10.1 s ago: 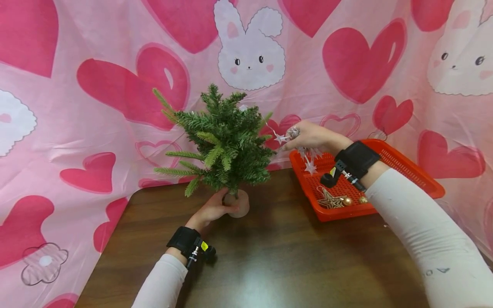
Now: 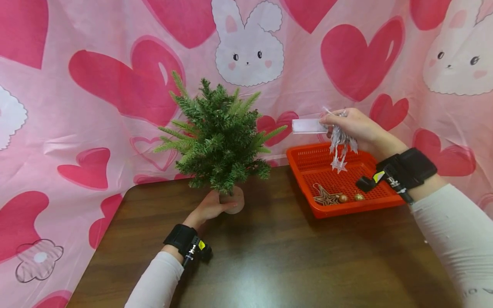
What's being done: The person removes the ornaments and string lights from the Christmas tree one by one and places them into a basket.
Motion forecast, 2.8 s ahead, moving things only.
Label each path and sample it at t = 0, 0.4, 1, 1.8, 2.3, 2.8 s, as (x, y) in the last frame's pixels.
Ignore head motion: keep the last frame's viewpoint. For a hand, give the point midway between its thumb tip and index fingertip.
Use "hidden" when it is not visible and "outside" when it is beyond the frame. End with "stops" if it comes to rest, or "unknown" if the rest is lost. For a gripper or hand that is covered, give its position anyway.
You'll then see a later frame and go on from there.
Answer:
star string lights with battery box: (336, 135) (340, 147) (344, 164) (345, 176) (345, 182) (345, 188)
right hand: (321, 122) (328, 135) (334, 153) (334, 168) (335, 175) (336, 181)

